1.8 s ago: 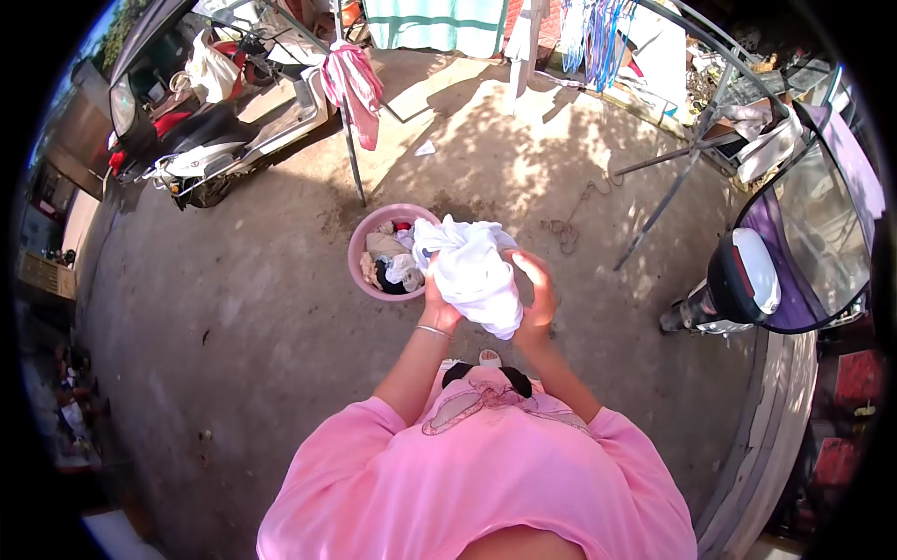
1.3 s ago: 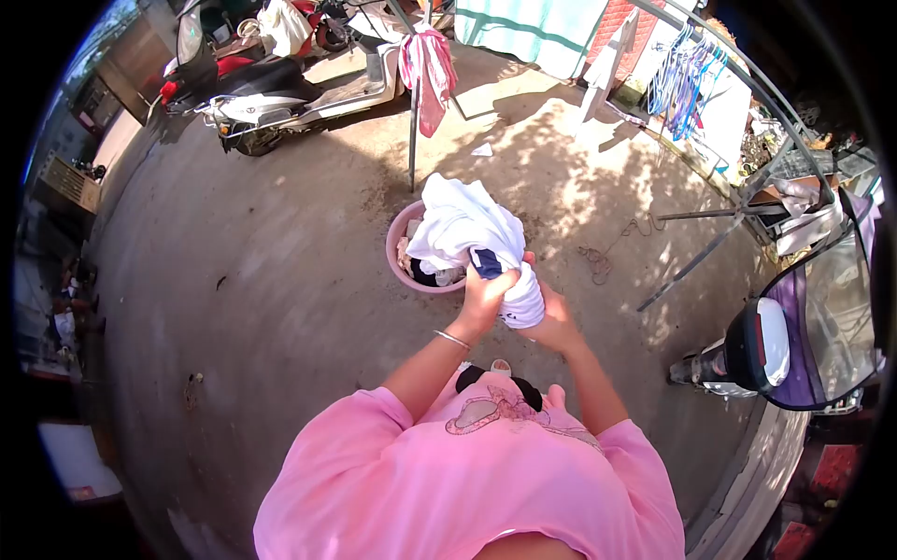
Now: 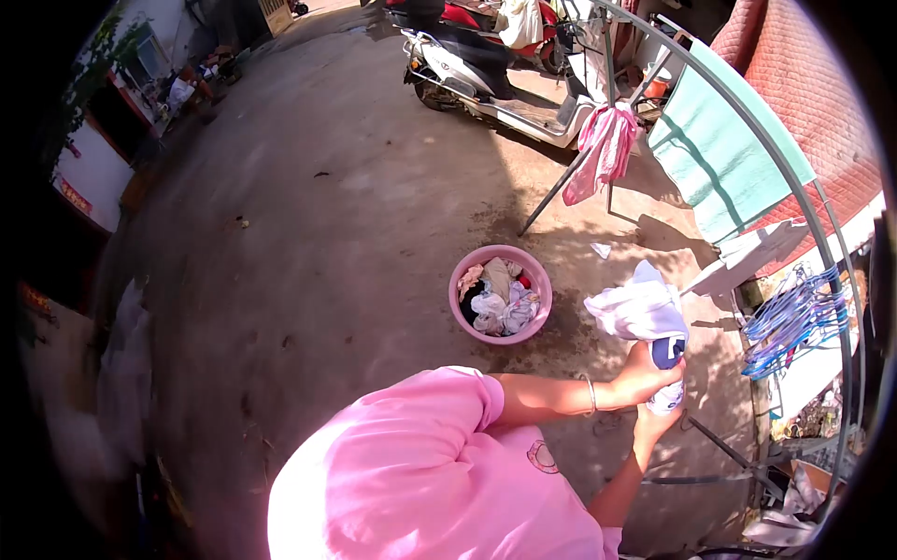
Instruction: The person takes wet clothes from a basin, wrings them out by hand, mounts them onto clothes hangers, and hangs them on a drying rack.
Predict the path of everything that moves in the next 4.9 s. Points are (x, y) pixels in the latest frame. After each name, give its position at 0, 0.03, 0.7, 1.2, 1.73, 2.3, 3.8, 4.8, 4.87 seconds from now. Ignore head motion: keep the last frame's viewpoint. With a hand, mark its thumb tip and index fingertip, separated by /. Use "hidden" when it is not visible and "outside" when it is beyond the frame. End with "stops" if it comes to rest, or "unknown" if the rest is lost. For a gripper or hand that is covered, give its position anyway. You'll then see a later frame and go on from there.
white T-shirt with navy print: (648, 319) (653, 322) (696, 304) (682, 313) (639, 368) (647, 361) (656, 455) (658, 379) (649, 383)
left hand: (679, 364)/(677, 348) (682, 366)/(681, 352) (701, 340)/(704, 331) (695, 283)/(695, 290) (642, 385)/(642, 378) (635, 371)/(634, 376) (674, 427)/(680, 429) (678, 373)/(679, 373) (666, 371)/(670, 372)
right hand: (641, 383)/(676, 366) (641, 386)/(675, 368) (664, 372)/(659, 358) (697, 339)/(670, 322) (654, 339)/(658, 338) (665, 347)/(673, 345) (688, 356)/(686, 368) (685, 306)/(684, 309) (685, 306)/(683, 310)

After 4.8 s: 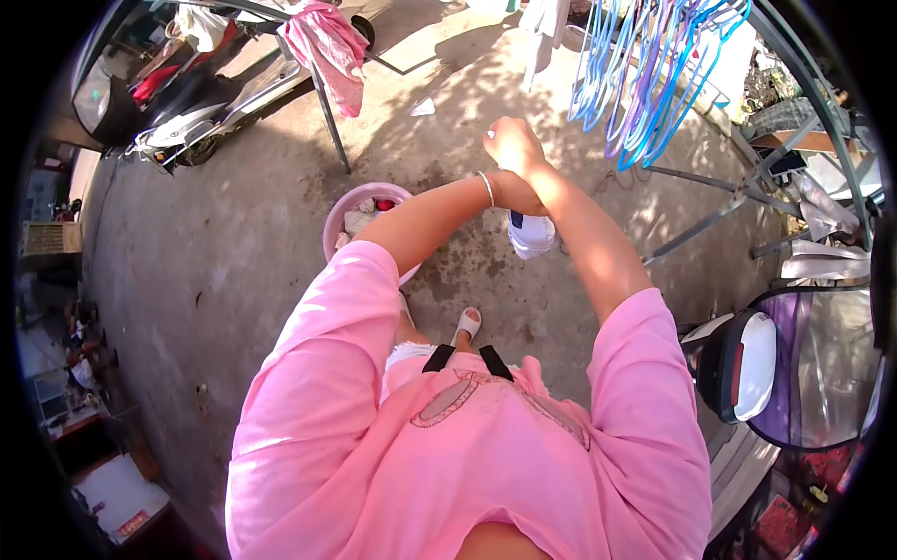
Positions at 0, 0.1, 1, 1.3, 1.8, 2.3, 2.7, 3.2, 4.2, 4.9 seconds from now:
white T-shirt with navy print: (530, 232) (526, 241) (390, 348) (336, 394) (492, 387) (427, 389) (363, 387) (282, 442) (300, 438) (272, 449)
left hand: (549, 205)/(553, 202) (539, 206)/(545, 203) (371, 353)/(373, 334) (315, 402)/(306, 377) unknown
right hand: (488, 133)/(493, 134) (487, 133)/(494, 135) (413, 366)/(377, 319) (363, 404)/(343, 374) (467, 378)/(466, 370) unknown

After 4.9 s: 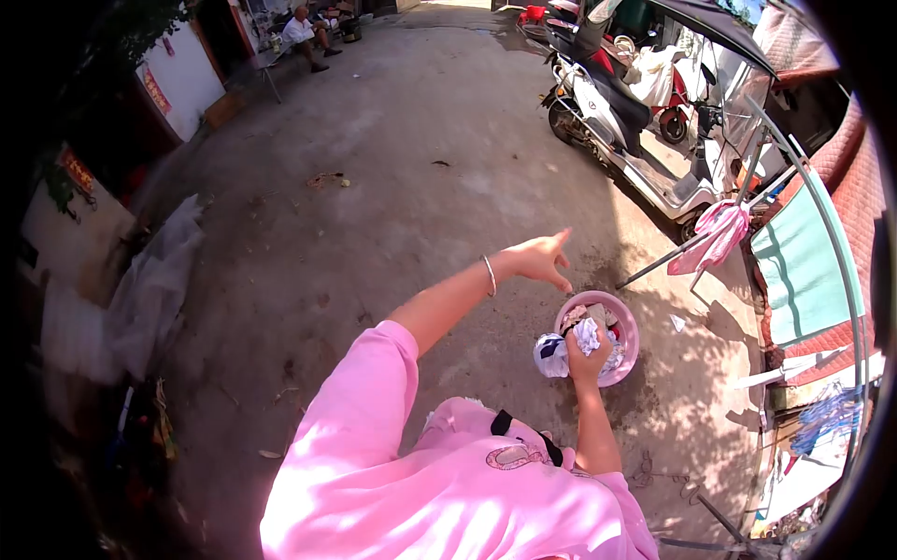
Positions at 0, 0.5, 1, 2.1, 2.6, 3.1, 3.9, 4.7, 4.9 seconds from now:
white T-shirt with navy print: (563, 350) (588, 372) (610, 392) (652, 402) (605, 386) (600, 330) (616, 353) (592, 422) (594, 435)

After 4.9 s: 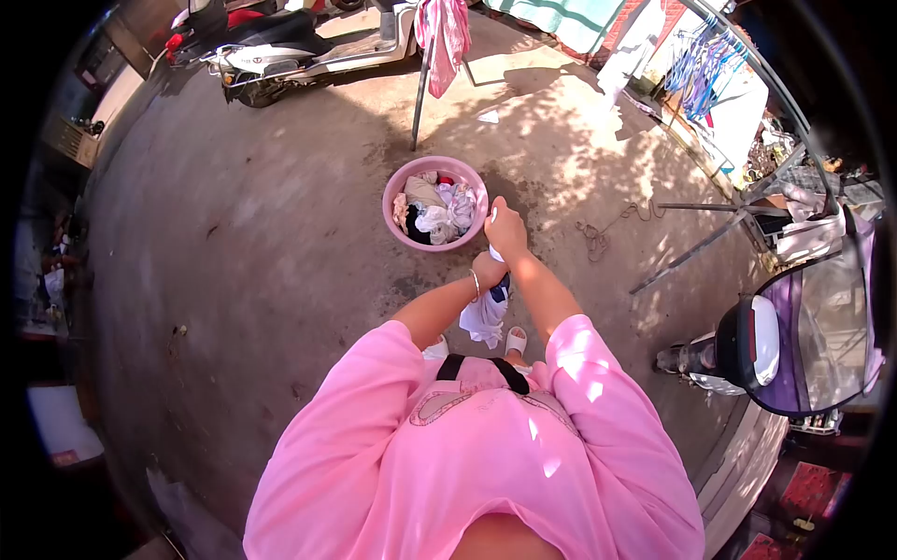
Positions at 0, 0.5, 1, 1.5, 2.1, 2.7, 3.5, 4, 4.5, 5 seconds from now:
white T-shirt with navy print: (489, 297) (559, 251) (652, 207) (681, 274) (671, 282) (621, 210) (573, 266) (624, 268) (627, 247) (612, 241)
left hand: (516, 259)/(508, 258) (568, 275)/(557, 226) (618, 210)/(622, 197) (701, 290)/(704, 272) (668, 277)/(677, 253) (626, 209)/(626, 199) (600, 270)/(586, 258) (616, 253)/(607, 233) (612, 229)/(608, 227) (588, 226)/(580, 222)
right hand: (491, 213)/(498, 206) (561, 198)/(565, 197) (718, 266)/(709, 261) (625, 213)/(635, 225) (615, 203)/(627, 209) (661, 194)/(622, 176) (574, 227)/(572, 217) (636, 255)/(622, 235) (644, 219)/(643, 208) (646, 212)/(642, 215)

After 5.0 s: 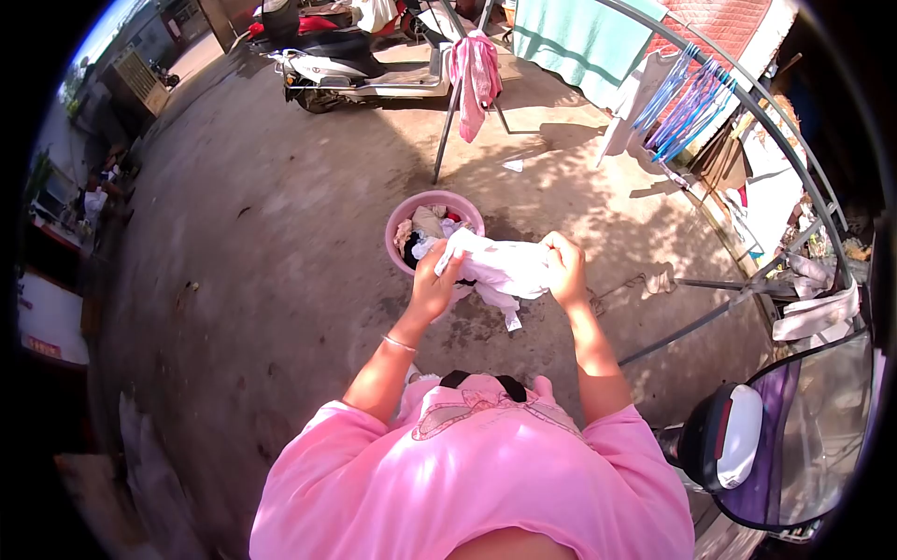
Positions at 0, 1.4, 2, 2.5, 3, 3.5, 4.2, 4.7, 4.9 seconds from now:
white T-shirt with navy print: (498, 269) (463, 305) (546, 308) (460, 269) (482, 312) (509, 312) (521, 319) (635, 343) (486, 388)
left hand: (462, 246)/(464, 245) (430, 262)/(438, 260) (435, 285)/(456, 281) (491, 314)/(491, 294) (470, 299)/(427, 257) (496, 273)/(506, 272) (475, 282)/(468, 275) (523, 324)/(521, 316) (473, 322)/(467, 318)
right hand: (551, 247)/(545, 249) (482, 266)/(467, 265) (616, 299)/(602, 265) (522, 315)/(533, 281) (529, 288)/(511, 281) (525, 295)/(530, 282) (631, 338)/(628, 334) (624, 449)/(624, 443) (576, 443)/(574, 438)

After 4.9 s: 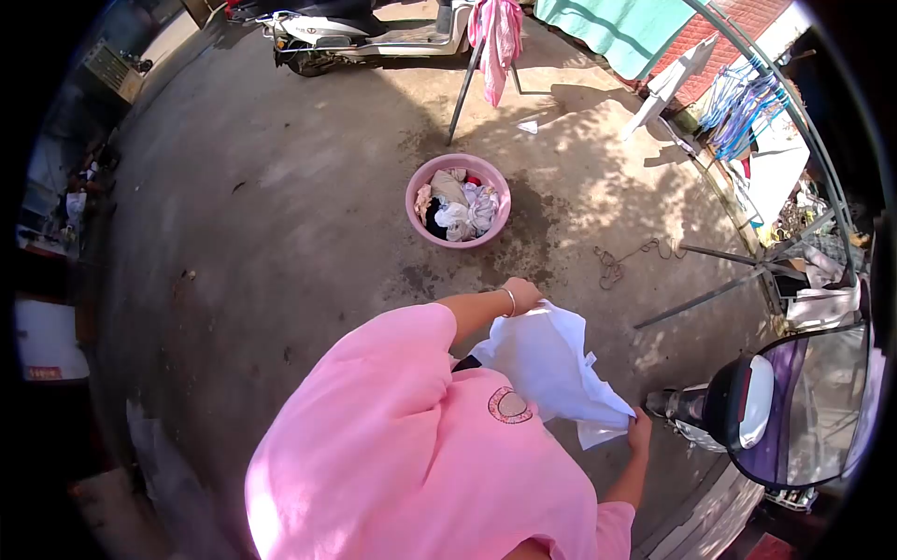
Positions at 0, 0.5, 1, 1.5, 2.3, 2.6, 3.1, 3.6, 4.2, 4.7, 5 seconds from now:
white T-shirt with navy print: (554, 367) (583, 302) (574, 257) (637, 205) (633, 192) (614, 187) (603, 176) (641, 189) (686, 168) (683, 182) (679, 183)
blue clothes hanger: hidden hidden hidden hidden (747, 136) (747, 136) (767, 193) (664, 213) (680, 221) (686, 214) (682, 212)
left hand: (544, 303)/(533, 298) (516, 184)/(498, 175) (582, 216)/(595, 224) (631, 206)/(634, 215) (613, 149)/(616, 147) (609, 152)/(608, 147) (599, 137)/(599, 138) (638, 150)/(632, 145) (652, 201)/(662, 183) (632, 235)/(635, 226) (624, 237)/(627, 225)
right hand: (633, 412)/(631, 407) (647, 370)/(647, 352) (574, 294)/(571, 285) (640, 224)/(643, 213) (679, 221)/(679, 224) (753, 140)/(756, 139) (770, 188)/(773, 186) (688, 221)/(683, 214) (717, 187)/(707, 189) (722, 180)/(715, 181) (717, 174)/(709, 174)

